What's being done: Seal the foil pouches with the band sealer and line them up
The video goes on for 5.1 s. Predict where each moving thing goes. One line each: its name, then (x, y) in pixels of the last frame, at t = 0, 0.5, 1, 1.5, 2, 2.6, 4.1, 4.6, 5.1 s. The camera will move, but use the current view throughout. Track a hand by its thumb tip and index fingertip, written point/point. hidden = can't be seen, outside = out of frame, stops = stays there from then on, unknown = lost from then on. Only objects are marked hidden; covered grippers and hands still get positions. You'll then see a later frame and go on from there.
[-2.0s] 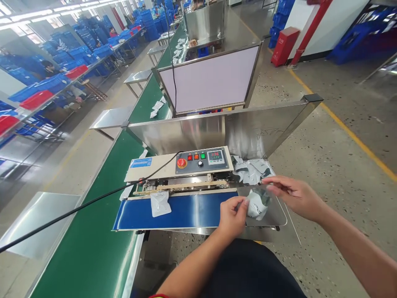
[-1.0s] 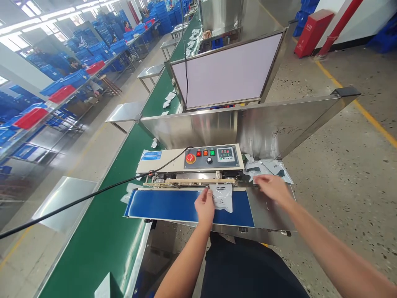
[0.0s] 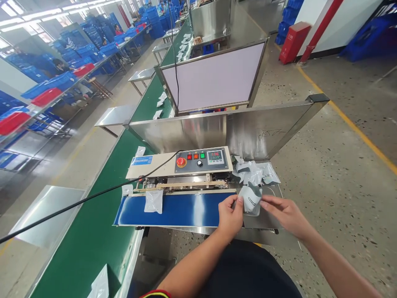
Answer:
silver foil pouch: (251, 199) (223, 207) (77, 266) (77, 266) (77, 266) (77, 266) hidden hidden hidden
silver foil pouch: (100, 282) (100, 282) (100, 282) (77, 293) outside (235, 216) (96, 229) stops
silver foil pouch: hidden outside outside outside outside outside (118, 274) (231, 222) (227, 202)
left hand: (242, 196)/(246, 201) (223, 189)/(224, 196) (163, 226)/(164, 225) (106, 276)/(109, 274) (151, 244)/(160, 244) (231, 196)/(229, 210) (121, 256)/(114, 267) (222, 211)/(226, 218) (218, 192)/(219, 200)
right hand: (259, 199)/(259, 201) (234, 191)/(238, 194) unknown

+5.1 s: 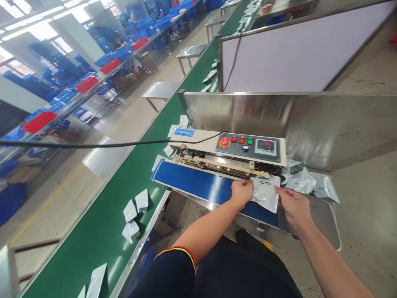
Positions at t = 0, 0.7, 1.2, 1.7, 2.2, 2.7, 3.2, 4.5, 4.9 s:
silver foil pouch: (265, 193) hidden hidden (159, 162) (159, 162) (159, 162) (159, 162) hidden hidden
pair of silver foil pouches: (136, 204) (136, 204) (135, 205) (129, 219) (223, 197) (331, 172) (347, 181) hidden hidden
silver foil pouch: (131, 231) (126, 233) (122, 252) (167, 246) (246, 237) (270, 221) (278, 204) (230, 184) (230, 184)
silver foil pouch: hidden outside outside outside outside outside outside outside (130, 227)
left hand: (257, 180)/(255, 188) (147, 231)/(137, 222) (124, 258)/(126, 247) unknown
right hand: (272, 184)/(277, 190) (151, 210)/(149, 205) (143, 207)/(143, 200) (147, 209)/(148, 215) unknown

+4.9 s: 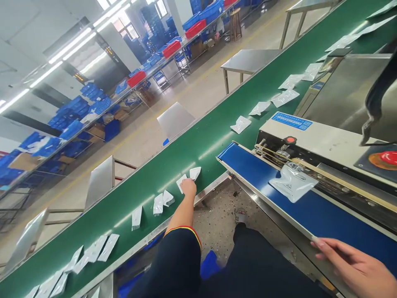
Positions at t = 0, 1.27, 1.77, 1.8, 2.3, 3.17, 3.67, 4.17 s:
silver foil pouch: (182, 183) outside (219, 138) stops
silver foil pouch: (195, 173) (195, 173) (195, 173) (195, 173) (220, 175) outside (388, 236) (388, 236)
silver foil pouch: (158, 204) (158, 204) (158, 204) (158, 204) (158, 204) (158, 204) (158, 204) (195, 170)
left hand: (194, 182)/(194, 181) outside (253, 180)/(250, 174) (239, 178)/(236, 171) (213, 166)/(211, 169) outside (319, 203)/(317, 203) (202, 166)/(203, 165)
right hand: (308, 238)/(308, 244) outside unknown

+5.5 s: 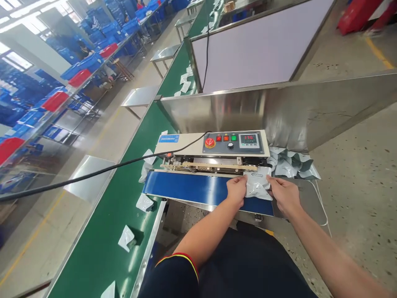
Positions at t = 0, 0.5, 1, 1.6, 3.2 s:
silver foil pouch: (257, 185) (150, 187) (150, 187) (150, 187) hidden
silver foil pouch: (145, 202) (143, 201) (135, 209) (250, 203) (185, 184)
silver foil pouch: (127, 238) (127, 238) (127, 238) (127, 238) (131, 209)
left hand: (250, 174)/(249, 180) (154, 206)/(150, 206) (135, 212)/(133, 217) (241, 198)/(245, 203) (132, 206)/(135, 211)

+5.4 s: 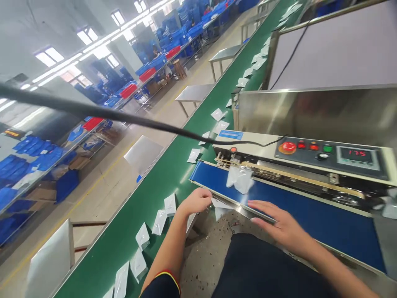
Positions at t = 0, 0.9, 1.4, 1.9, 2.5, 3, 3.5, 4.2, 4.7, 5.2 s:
silver foil pouch: (220, 207) outside (240, 172) (240, 172) (240, 172) (240, 172) hidden hidden hidden hidden
silver foil pouch: (170, 204) (170, 204) (170, 204) (182, 181) (357, 227) outside (312, 203) hidden hidden hidden
bunch of silver foil pouches: (159, 222) (159, 222) (159, 222) (159, 222) (159, 222) (159, 222) (159, 222) (147, 204) (138, 208) (131, 215)
bunch of silver foil pouches: (138, 265) (138, 265) (138, 265) (138, 265) (138, 265) (138, 265) (138, 265) (129, 230) (104, 247) (115, 258)
left hand: (210, 201)/(208, 205) (362, 202)/(349, 212) (225, 192)/(223, 189) (179, 182)/(182, 184) (335, 210)/(332, 219) (363, 204)/(362, 216) (268, 192)/(269, 194) (173, 217)/(172, 209) (130, 247)/(129, 238) (149, 260)/(142, 251)
right hand: (257, 217)/(250, 210) outside (347, 227)/(348, 228) unknown

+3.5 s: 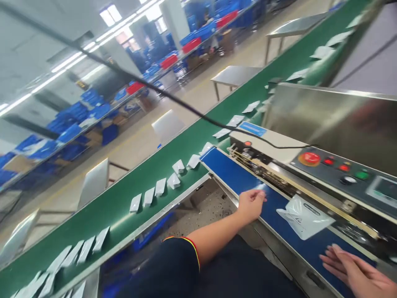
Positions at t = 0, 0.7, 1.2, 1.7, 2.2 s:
bunch of silver foil pouches: (194, 161) (196, 161) (188, 163) (182, 167) (185, 169)
bunch of silver foil pouches: (174, 181) (159, 178) (131, 184) (135, 195) (140, 187)
left hand: (264, 193)/(265, 195) (175, 184)/(176, 178) (140, 191)/(140, 186) (150, 206)/(147, 198) (154, 195)/(156, 189)
right hand: (325, 241)/(325, 247) (191, 164)/(193, 165) (186, 169)/(185, 166) (183, 166)/(180, 166) (183, 170)/(182, 168)

